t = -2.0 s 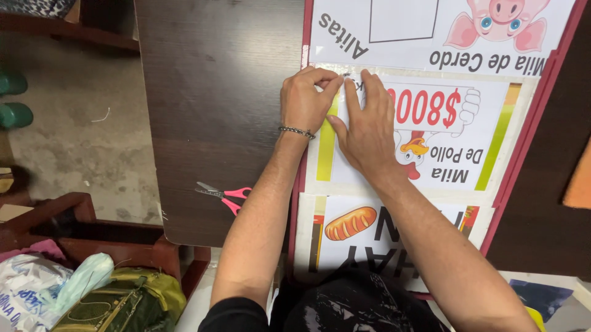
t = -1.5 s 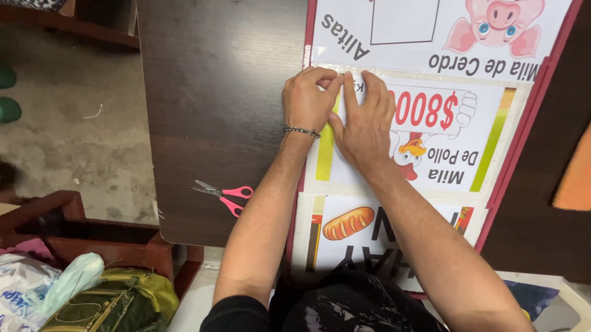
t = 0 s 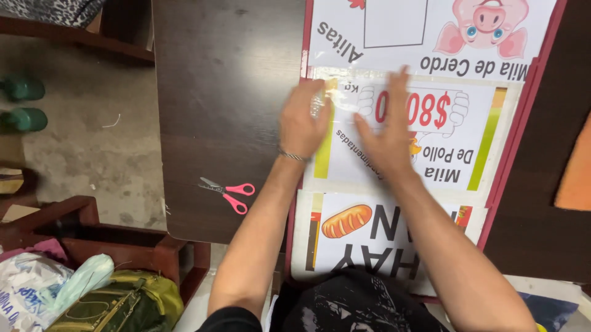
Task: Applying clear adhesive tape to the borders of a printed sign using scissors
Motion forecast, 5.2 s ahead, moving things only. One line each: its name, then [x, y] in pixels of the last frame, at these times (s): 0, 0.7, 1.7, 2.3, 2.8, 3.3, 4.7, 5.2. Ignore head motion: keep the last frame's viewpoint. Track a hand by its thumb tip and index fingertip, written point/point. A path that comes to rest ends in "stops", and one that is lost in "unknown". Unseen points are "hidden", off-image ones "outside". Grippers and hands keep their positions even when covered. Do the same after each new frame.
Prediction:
left hand: [326, 97]/[323, 83] [376, 107]/[332, 70] [418, 131]/[379, 92] [430, 134]/[386, 91] [410, 119]/[376, 84] [417, 133]/[366, 96] [362, 127]/[326, 90] [382, 113]/[347, 77]
right hand: [356, 114]/[391, 71] [491, 118]/[537, 85] [485, 130]/[522, 92] [484, 132]/[523, 92] [484, 132]/[519, 94] [484, 132]/[520, 94] [486, 133]/[521, 95] [484, 135]/[516, 97]

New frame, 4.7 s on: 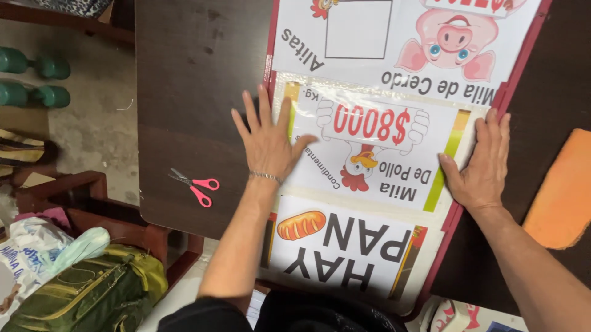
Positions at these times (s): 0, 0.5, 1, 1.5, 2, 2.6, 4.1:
left hand: [319, 135]/[286, 96] [339, 123]/[307, 85] [357, 140]/[329, 100] [399, 159]/[361, 108] [416, 159]/[387, 107] [443, 167]/[413, 113] [465, 139]/[469, 113]
right hand: [443, 155]/[482, 120] [442, 156]/[478, 122] [437, 154]/[478, 118] [440, 153]/[480, 117] [453, 154]/[484, 118] [452, 152]/[483, 117] [491, 148]/[502, 119]

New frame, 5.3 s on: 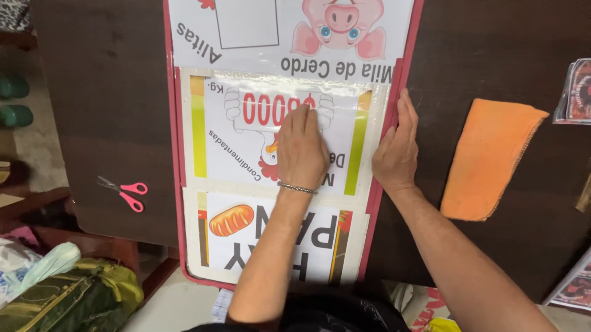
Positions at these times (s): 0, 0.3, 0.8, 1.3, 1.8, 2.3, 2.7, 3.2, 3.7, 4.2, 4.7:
left hand: [316, 131]/[313, 110] [321, 137]/[322, 116] [281, 109]/[274, 93] [304, 126]/[294, 108] [363, 140]/[352, 116] [347, 134]/[334, 104] [320, 135]/[288, 90] [283, 122]/[240, 85] [289, 135]/[248, 89] [261, 118]/[202, 84] [383, 162]/[352, 99]

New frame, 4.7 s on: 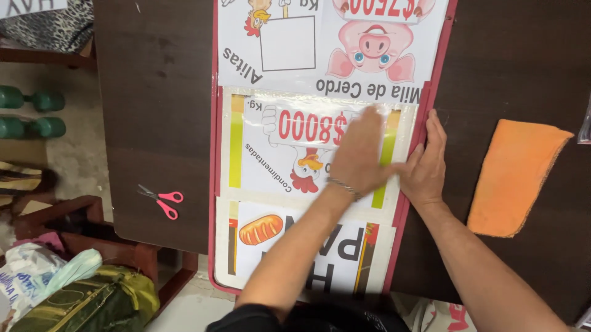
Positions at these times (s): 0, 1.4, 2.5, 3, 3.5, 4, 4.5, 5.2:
left hand: [410, 177]/[380, 116] [362, 133]/[326, 90] [359, 108]/[335, 61] [372, 55]/[339, 3] outside outside outside [328, 32]/outside

